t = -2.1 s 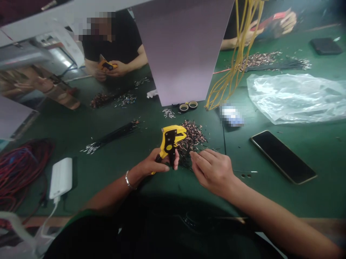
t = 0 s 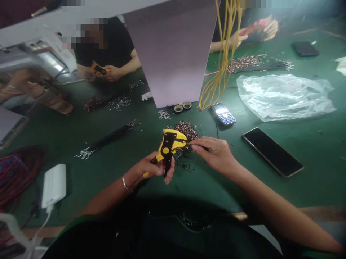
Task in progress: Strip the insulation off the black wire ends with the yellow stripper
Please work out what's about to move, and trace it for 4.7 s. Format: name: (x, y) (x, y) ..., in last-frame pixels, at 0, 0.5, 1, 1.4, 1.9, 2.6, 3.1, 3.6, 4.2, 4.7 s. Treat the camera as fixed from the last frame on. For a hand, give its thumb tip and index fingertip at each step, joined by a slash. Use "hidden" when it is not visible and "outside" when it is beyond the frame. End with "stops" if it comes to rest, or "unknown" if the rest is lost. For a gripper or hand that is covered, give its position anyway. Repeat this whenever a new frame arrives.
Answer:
left hand: (161, 175)/(174, 167) (162, 176)/(173, 167) (165, 173)/(172, 167) (169, 170)/(169, 166) (166, 168)/(168, 163) (158, 171)/(169, 166) (158, 178)/(173, 170) (158, 177)/(173, 169) (160, 176)/(173, 169) (161, 176)/(173, 168)

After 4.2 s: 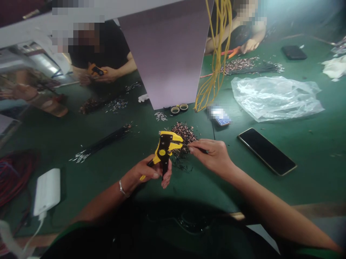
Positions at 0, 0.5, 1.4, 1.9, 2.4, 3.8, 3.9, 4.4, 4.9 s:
left hand: (157, 178)/(170, 171) (158, 178)/(170, 170) (164, 176)/(168, 172) (164, 178)/(168, 173) (161, 175)/(166, 169) (154, 179)/(170, 171) (154, 178)/(170, 170) (156, 179)/(170, 170) (157, 179)/(169, 170)

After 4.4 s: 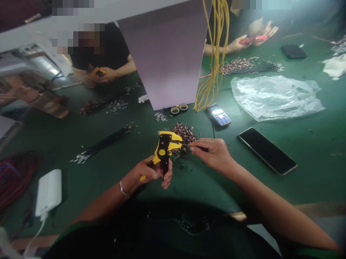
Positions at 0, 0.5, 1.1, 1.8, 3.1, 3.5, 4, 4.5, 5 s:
yellow and black wire stripper: (163, 150) (164, 151) (163, 151) (164, 150) (160, 144) (160, 142) (162, 145) (163, 147) (164, 149)
thin black wire: (204, 149) (204, 149) (203, 149) hidden (193, 166) (200, 156) (204, 150) (202, 153) (200, 155)
left hand: (156, 179)/(170, 170) (158, 179)/(169, 171) (160, 179)/(170, 171) (167, 176)/(167, 172) (170, 164)/(168, 159) (167, 164)/(168, 157) (160, 173)/(174, 160) (159, 176)/(175, 160) (164, 178)/(176, 161)
right hand: (193, 148)/(186, 150) (193, 147)/(186, 149) (193, 148)/(186, 150) (193, 146)/(186, 149) (184, 164)/(177, 168) (191, 153)/(184, 157) (194, 147)/(187, 149) (192, 149)/(187, 152) (191, 151)/(188, 156)

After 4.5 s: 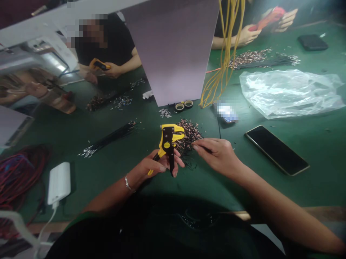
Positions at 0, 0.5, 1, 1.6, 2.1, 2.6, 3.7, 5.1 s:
yellow and black wire stripper: (167, 143) (168, 145) (172, 148) (172, 148) (174, 151) (174, 152) (167, 144) (167, 147)
thin black wire: (207, 150) (204, 151) (198, 159) (199, 159) (196, 162) (195, 163) (199, 155) (211, 143)
left hand: (163, 172)/(179, 156) (168, 173)/(179, 157) (173, 175)/(181, 159) (174, 175)/(181, 158) (177, 176)/(182, 163) (179, 174)/(181, 166) (175, 168)/(176, 160) (159, 175)/(175, 166)
right hand: (196, 145)/(191, 148) (195, 147)/(192, 153) (191, 153)/(190, 163) (192, 152)/(192, 163) (188, 154)/(191, 169) (188, 157)/(191, 170) (191, 152)/(187, 159) (198, 143)/(195, 145)

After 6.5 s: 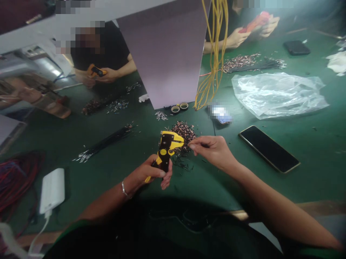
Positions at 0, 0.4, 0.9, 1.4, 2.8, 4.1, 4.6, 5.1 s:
yellow and black wire stripper: (164, 150) (164, 151) (158, 143) (158, 140) (161, 140) (169, 151) (168, 152) (165, 146)
thin black wire: (204, 145) (203, 145) (202, 145) (196, 158) (203, 148) (196, 155) (195, 156) (198, 151)
left hand: (166, 177)/(170, 171) (168, 176)/(169, 172) (163, 170)/(168, 162) (167, 163)/(168, 155) (167, 162)/(168, 153) (174, 175)/(177, 163) (176, 171)/(173, 167) (171, 169)/(171, 162)
right hand: (191, 146)/(188, 149) (191, 146)/(188, 150) (192, 146)/(189, 149) (186, 159)/(183, 164) (191, 150)/(191, 155) (185, 154)/(187, 161) (183, 156)/(185, 162) (184, 150)/(184, 156)

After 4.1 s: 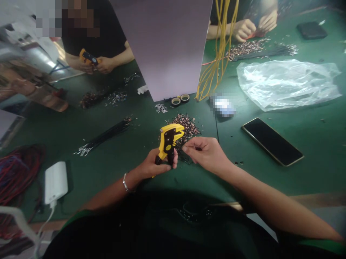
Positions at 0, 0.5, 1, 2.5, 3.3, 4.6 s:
thin black wire: (197, 148) (195, 149) (198, 145) (204, 139) stops
left hand: (173, 168)/(177, 157) (175, 164)/(173, 161) (170, 162)/(170, 156) (159, 172)/(174, 165) (161, 174)/(175, 166) (166, 173)/(173, 167)
right hand: (185, 148)/(187, 155) (183, 150)/(185, 155) (184, 144)/(184, 149) (192, 138)/(188, 142) (190, 141)/(189, 147) (191, 140)/(188, 145)

